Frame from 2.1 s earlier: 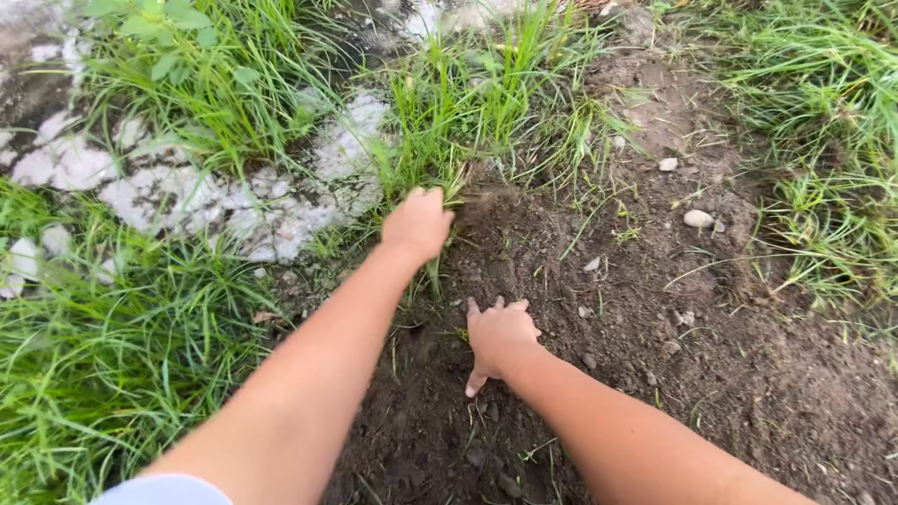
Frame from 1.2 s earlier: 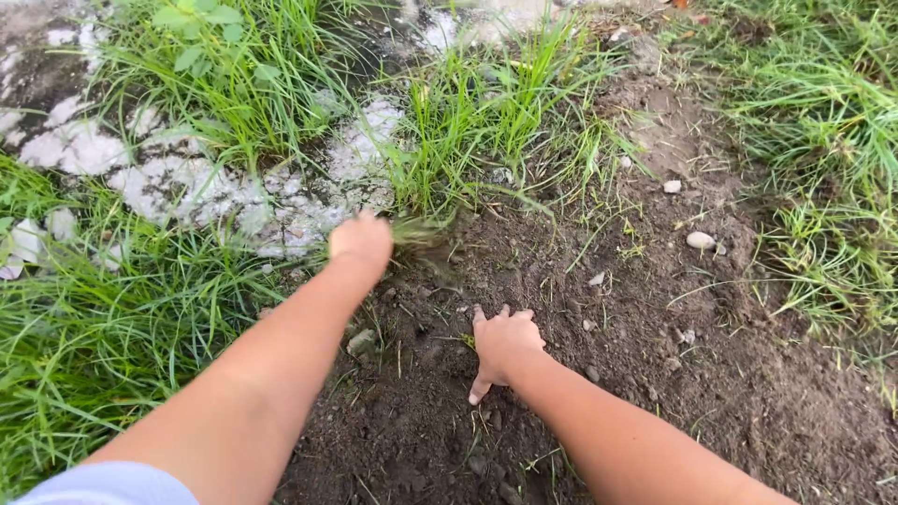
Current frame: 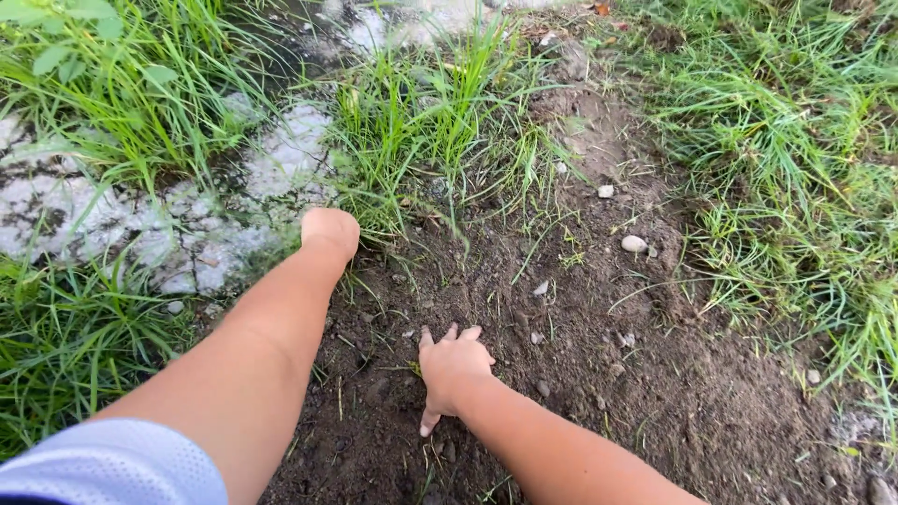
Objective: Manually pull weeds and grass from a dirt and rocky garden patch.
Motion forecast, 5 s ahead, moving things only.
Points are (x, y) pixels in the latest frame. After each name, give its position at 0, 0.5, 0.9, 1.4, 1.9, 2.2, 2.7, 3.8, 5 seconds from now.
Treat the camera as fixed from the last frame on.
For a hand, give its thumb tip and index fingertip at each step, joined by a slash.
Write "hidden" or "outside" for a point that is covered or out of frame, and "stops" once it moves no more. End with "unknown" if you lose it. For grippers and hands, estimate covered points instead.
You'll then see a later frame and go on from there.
grass clump with muddy roots: (362, 236) (434, 266) (420, 222) (418, 262) (406, 269) (450, 321) (783, 23) hidden hidden
left hand: (342, 239)/(338, 241) (409, 289)/(407, 289) (388, 222)/(393, 213) (396, 266)/(390, 264) (397, 254)/(392, 263) (469, 304)/(445, 303) (324, 309)/(319, 283) (301, 271)/(309, 272) (421, 304)/(404, 304)
right hand: (428, 441)/(427, 323) (420, 441)/(420, 333) (431, 430)/(433, 325) (418, 429)/(419, 329) (454, 300)/(446, 294) (465, 275)/(455, 283) (705, 86)/(797, 77) (439, 465)/(423, 356) (425, 394)/(434, 354)

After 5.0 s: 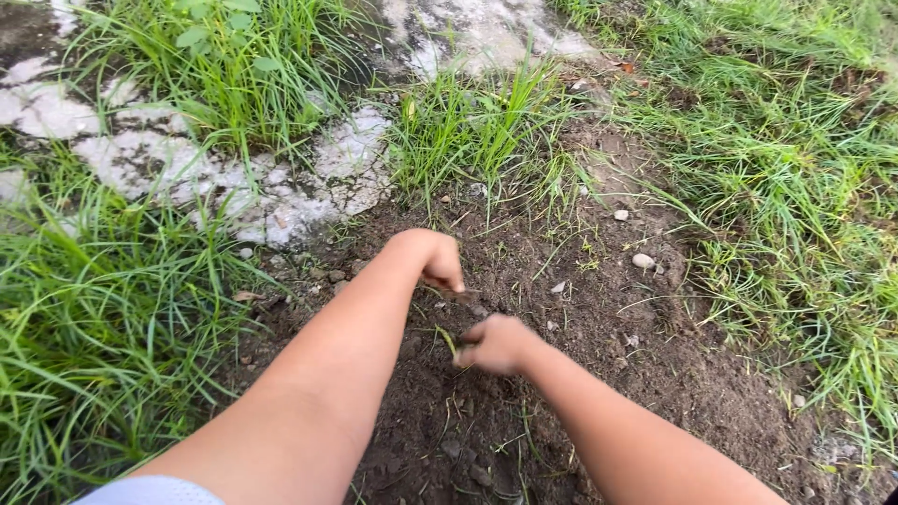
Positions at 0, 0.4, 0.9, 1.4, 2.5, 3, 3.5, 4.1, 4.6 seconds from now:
narrow yellow leaf: (449, 342) (449, 342) (449, 342) (479, 308) hidden (314, 280) stops
left hand: (459, 294)/(445, 292) (466, 294)/(451, 297) (376, 272)/(379, 263) (359, 287)/(364, 274) (365, 274)/(379, 257) (343, 236)/(354, 235) (356, 251)/(358, 251) (400, 252)/(391, 259) (410, 254)/(414, 254)
right hand: (456, 363)/(464, 338) (470, 296)/(476, 302) (471, 296)/(496, 262) (468, 324)/(468, 313) (444, 373)/(458, 326) (455, 404)/(453, 326) (455, 409)/(456, 328) stops

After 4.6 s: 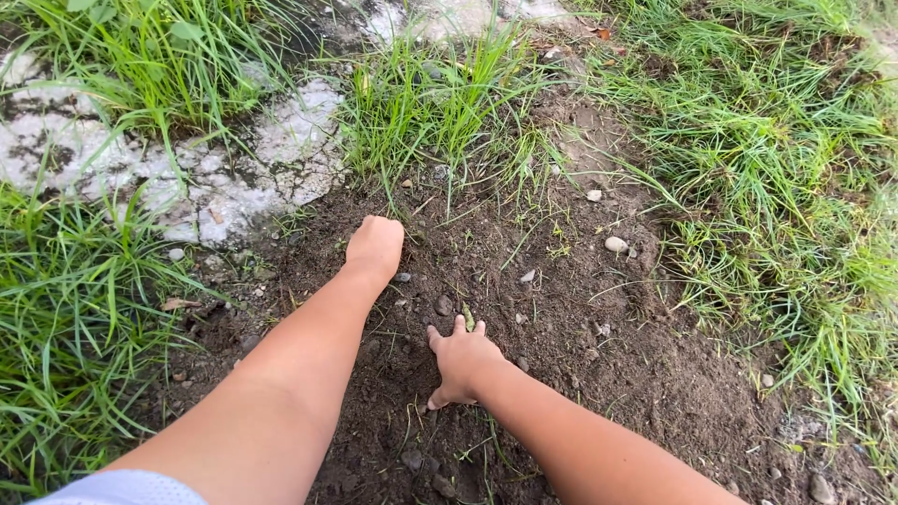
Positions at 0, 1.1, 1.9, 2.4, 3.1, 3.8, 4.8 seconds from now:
left hand: (383, 243)/(387, 242) (431, 363)/(423, 297) (397, 394)/(368, 340) (391, 297)/(385, 269) (338, 366)/(346, 355) (385, 224)/(375, 223) (453, 286)/(469, 255)
right hand: (433, 413)/(433, 323) (723, 139)/(736, 148) (416, 411)/(431, 331) (500, 229)/(512, 196) (393, 399)/(405, 350) (420, 368)/(458, 292) (418, 375)/(445, 300)

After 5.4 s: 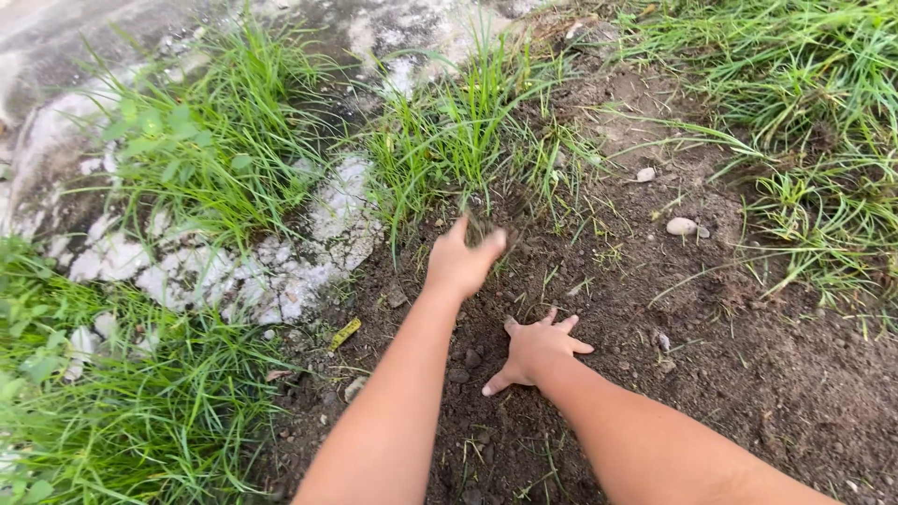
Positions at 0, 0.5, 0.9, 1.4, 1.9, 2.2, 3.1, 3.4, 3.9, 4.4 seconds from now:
small grass tuft: (550, 180) (550, 180) (550, 180) (550, 168) (559, 180) (567, 198) (560, 222) (530, 252) hidden hidden
left hand: (506, 242)/(469, 221) (484, 379)/(446, 308) (477, 375)/(440, 309) (477, 364)/(443, 301) (479, 360)/(446, 302) (479, 362)/(445, 302) (482, 362)/(448, 306) (482, 357)/(445, 307) (471, 361)/(436, 301) (472, 362)/(437, 303)
right hand: (486, 396)/(510, 316) (589, 273)/(576, 225) (568, 233)/(562, 227) (542, 188)/(557, 170) (591, 147)/(581, 170) (562, 227)/(582, 200) (524, 220)/(541, 209) (528, 256)/(544, 255) (662, 167)/(682, 156) (619, 177)/(633, 195)

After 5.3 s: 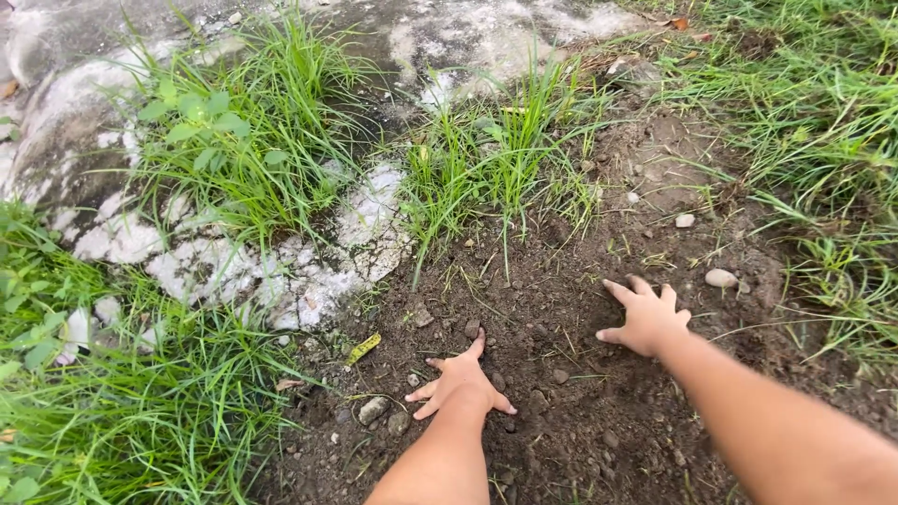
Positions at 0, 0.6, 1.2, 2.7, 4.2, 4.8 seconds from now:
smooth oval stone: (721, 279) (721, 279) (721, 279) (714, 274) (716, 310) (716, 310)
bunch of long grass blades: (432, 217) (432, 217) (432, 217) (432, 217) (483, 197) (463, 244)
left hand: (520, 406)/(479, 337) (520, 399)/(480, 332) (517, 394)/(479, 332) (510, 418)/(474, 346) (518, 224)/(516, 220) (520, 255)/(518, 254)
right hand: (598, 342)/(608, 281) (605, 251)/(606, 232) (616, 261)/(642, 258) (694, 286)/(704, 250) (527, 368)/(582, 305) (515, 369)/(571, 306)

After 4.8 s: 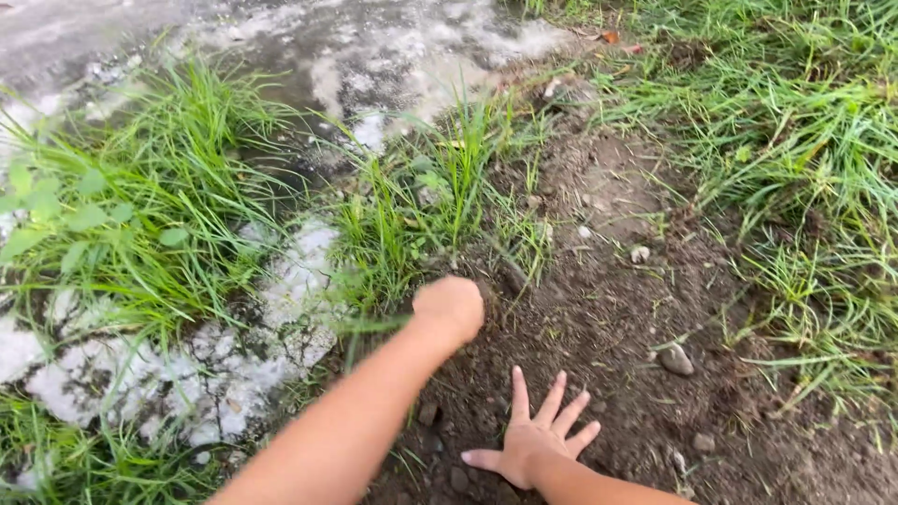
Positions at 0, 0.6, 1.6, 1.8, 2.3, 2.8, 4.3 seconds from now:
bunch of long grass blades: (393, 311) (349, 302) (524, 403) (676, 268) hidden hidden hidden
left hand: (463, 313)/(461, 309) (392, 304)/(383, 296) (532, 425)/(504, 390) (482, 464)/(424, 430) (463, 500)/(414, 424) outside/(386, 411) (390, 438)/(400, 422)
right hand: (464, 464)/(523, 371) (469, 457)/(529, 359) (540, 365)/(526, 373) (729, 196)/(734, 196) (572, 273)/(607, 250) (556, 388)/(569, 327) (513, 358)/(533, 323)

